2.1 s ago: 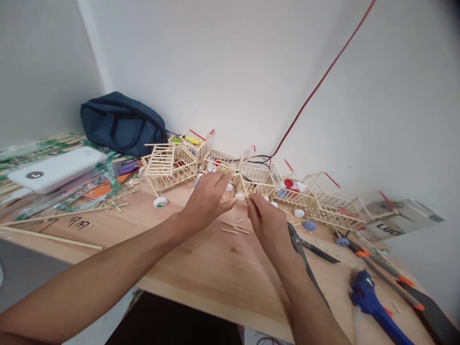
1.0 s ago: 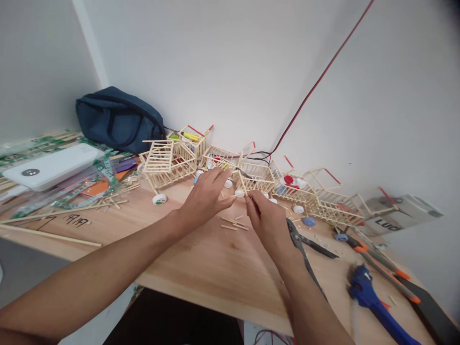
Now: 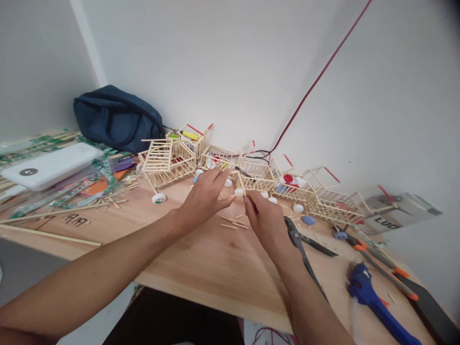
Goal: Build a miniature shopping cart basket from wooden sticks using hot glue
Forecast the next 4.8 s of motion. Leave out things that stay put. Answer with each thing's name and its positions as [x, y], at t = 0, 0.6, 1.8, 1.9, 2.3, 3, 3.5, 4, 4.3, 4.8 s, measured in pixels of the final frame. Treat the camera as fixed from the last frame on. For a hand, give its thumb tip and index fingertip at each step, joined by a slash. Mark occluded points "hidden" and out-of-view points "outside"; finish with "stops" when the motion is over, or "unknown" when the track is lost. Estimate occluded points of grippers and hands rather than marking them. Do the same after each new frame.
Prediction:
right hand: [246, 200]/[245, 207] [248, 198]/[246, 206] [247, 199]/[250, 212] stops

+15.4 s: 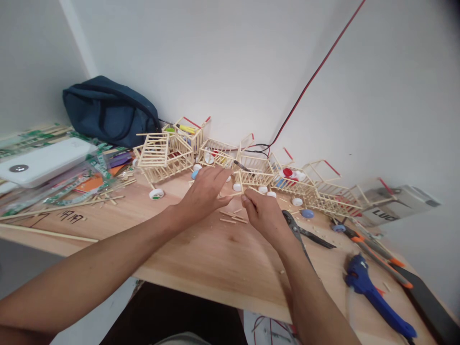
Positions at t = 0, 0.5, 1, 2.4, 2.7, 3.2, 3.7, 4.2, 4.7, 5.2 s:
ladder-like wooden stick panel: [229, 182] [229, 182] [228, 182] [227, 172] [225, 168] [220, 188] [223, 191] [221, 195] [217, 187] [225, 189]
left hand: [230, 194]/[235, 176] [229, 193]/[234, 176] [230, 193]/[235, 176] [230, 181]/[226, 159] [230, 177]/[222, 156] [232, 169]/[237, 169] [224, 166]/[243, 173] [223, 166]/[241, 180] [214, 156]/[240, 167] [218, 163]/[243, 178]
right hand: [244, 198]/[250, 209] [245, 198]/[249, 209] [244, 198]/[248, 209] [252, 191]/[244, 200] [237, 207]/[232, 217] [280, 194]/[279, 206] [263, 173]/[260, 170] [240, 180]/[235, 186] [299, 293]/[282, 294] [309, 203]/[303, 204]

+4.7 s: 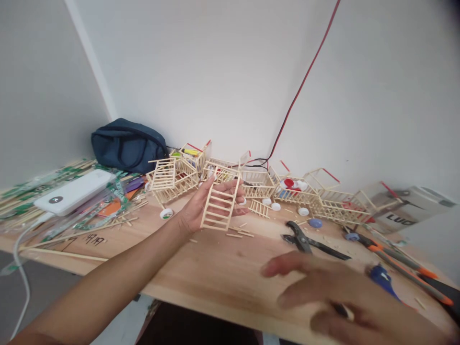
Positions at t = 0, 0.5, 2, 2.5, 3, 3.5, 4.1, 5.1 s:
ladder-like wooden stick panel: [221, 203] [227, 205] [243, 215] [241, 216] [235, 227] [235, 231] [239, 227] [232, 231]
left hand: [215, 176]/[239, 184] [219, 182]/[243, 194] [232, 191]/[249, 206] [239, 199]/[241, 204] [240, 203]/[236, 207] [243, 208]/[231, 204] [242, 209]/[239, 212] [243, 212]/[239, 220]
right hand: [301, 300]/[285, 302] [310, 213]/[306, 214] [262, 207]/[261, 211] [260, 210]/[259, 214] [250, 215]/[251, 214] [249, 217]/[249, 210] [254, 214]/[255, 204] [255, 212]/[249, 211]

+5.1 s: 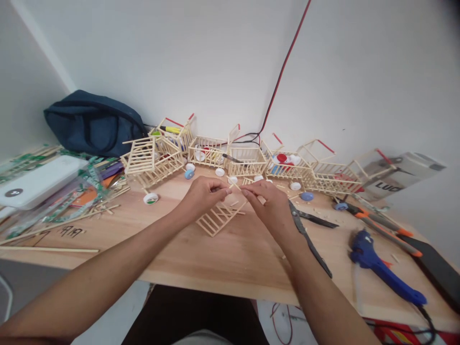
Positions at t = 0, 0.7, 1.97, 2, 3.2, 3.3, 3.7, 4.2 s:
ladder-like wooden stick panel: [221, 211] [235, 199] [231, 174] [231, 174] [235, 174] [235, 177] [233, 183] [231, 189]
left hand: [231, 191]/[228, 200] [234, 179]/[234, 187] [242, 196]/[238, 182] [242, 196]/[238, 183] [230, 193]/[229, 174] [223, 191]/[227, 170] [216, 183]/[222, 165] [231, 200]/[230, 175]
right hand: [244, 190]/[238, 190] [256, 187]/[256, 192] [260, 179]/[260, 186] [259, 179]/[259, 186] [260, 181]/[260, 187] [259, 181]/[260, 188] [254, 185]/[256, 191] [247, 188]/[250, 195]

